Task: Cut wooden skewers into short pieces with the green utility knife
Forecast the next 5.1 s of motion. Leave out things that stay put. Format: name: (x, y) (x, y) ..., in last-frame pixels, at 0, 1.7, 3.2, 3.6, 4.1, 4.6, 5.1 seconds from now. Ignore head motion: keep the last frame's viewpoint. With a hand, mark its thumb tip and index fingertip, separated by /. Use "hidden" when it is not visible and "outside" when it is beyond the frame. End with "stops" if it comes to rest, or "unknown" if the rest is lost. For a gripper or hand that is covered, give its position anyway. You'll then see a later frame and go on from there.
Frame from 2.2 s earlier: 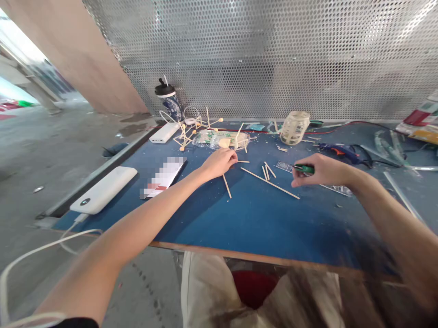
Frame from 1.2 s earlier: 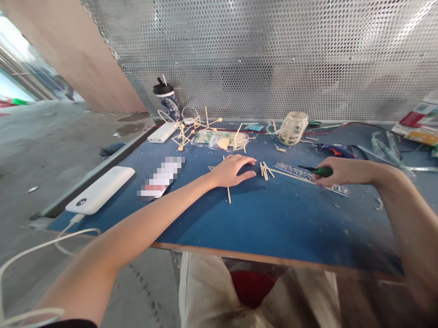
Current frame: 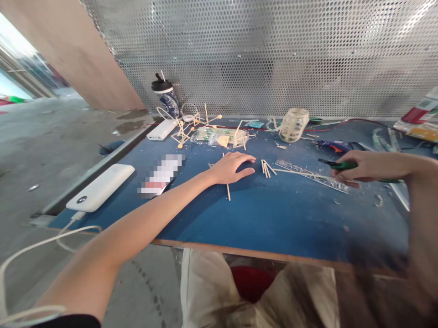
green utility knife: hidden (330, 155) (290, 202) (292, 211) (287, 213) (289, 206) (288, 205)
long wooden skewer: hidden (288, 161) (270, 221) (263, 218) (264, 219) (262, 212) (264, 214)
left hand: (255, 171)/(257, 162) (254, 169)/(256, 158) (255, 202)/(257, 206) (256, 207)/(244, 204) (257, 206)/(256, 209) (262, 208)/(254, 210) (262, 210)/(256, 215)

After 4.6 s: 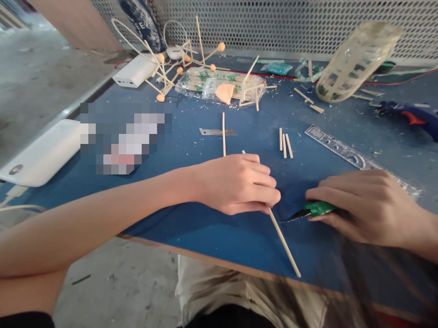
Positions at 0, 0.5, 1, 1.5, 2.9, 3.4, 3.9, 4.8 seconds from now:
green utility knife: (315, 210) (313, 207) (312, 214) (312, 214) (308, 219) (312, 216) (317, 213) (321, 226)
long wooden skewer: (272, 214) (273, 218) (273, 227) (274, 229) (276, 236) stops
left hand: (273, 211)/(259, 207) (272, 214)/(261, 215) (272, 223)/(259, 219) (272, 224)/(262, 220) (277, 234)/(257, 211) (274, 229)/(259, 210) stops
right hand: (316, 212)/(309, 201) (310, 213)/(310, 200) (312, 218)/(315, 207) (313, 215)/(313, 204) (302, 223)/(310, 212) unknown

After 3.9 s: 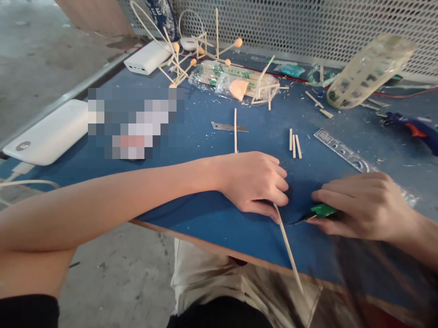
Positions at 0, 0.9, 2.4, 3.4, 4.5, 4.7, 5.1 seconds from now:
green utility knife: (321, 211) (325, 223) (321, 218) (318, 220) stops
right hand: (311, 218)/(318, 206) (324, 228)/(327, 219) (317, 221)/(322, 213) (316, 222)/(320, 214) (315, 224)/(324, 221) (317, 224)/(318, 218) (312, 227)/(319, 224)

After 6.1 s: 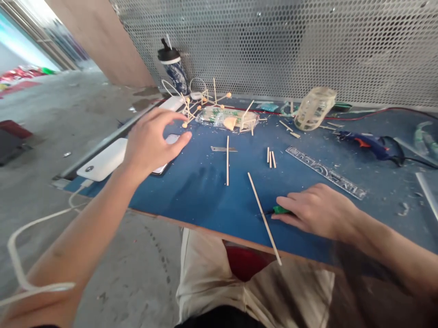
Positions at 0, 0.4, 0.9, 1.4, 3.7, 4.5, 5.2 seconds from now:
green utility knife: (279, 210) (279, 209) (281, 210) (281, 210) (299, 193) (306, 189) (310, 189)
long wooden skewer: (264, 218) (264, 218) (264, 218) (264, 218) (274, 220) (273, 224) (270, 223)
left hand: (191, 134)/(189, 123) (186, 145)/(159, 127) (190, 146)/(171, 140) (189, 146)/(171, 132) (265, 208)/(263, 209) (264, 215)/(257, 211) (264, 215)/(258, 212)
right hand: (278, 218)/(289, 213) (277, 218)/(290, 212) (279, 219)/(292, 214) (279, 219)/(291, 214) (283, 217)/(281, 209) (282, 218)/(277, 217) (281, 219)/(275, 217)

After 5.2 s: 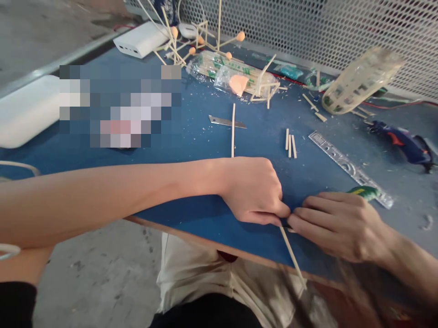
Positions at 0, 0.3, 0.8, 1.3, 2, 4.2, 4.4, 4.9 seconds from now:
right hand: (301, 228)/(291, 224) (302, 232)/(288, 225) (296, 219)/(293, 214) (295, 223)/(292, 222) (295, 227)/(290, 225) unknown

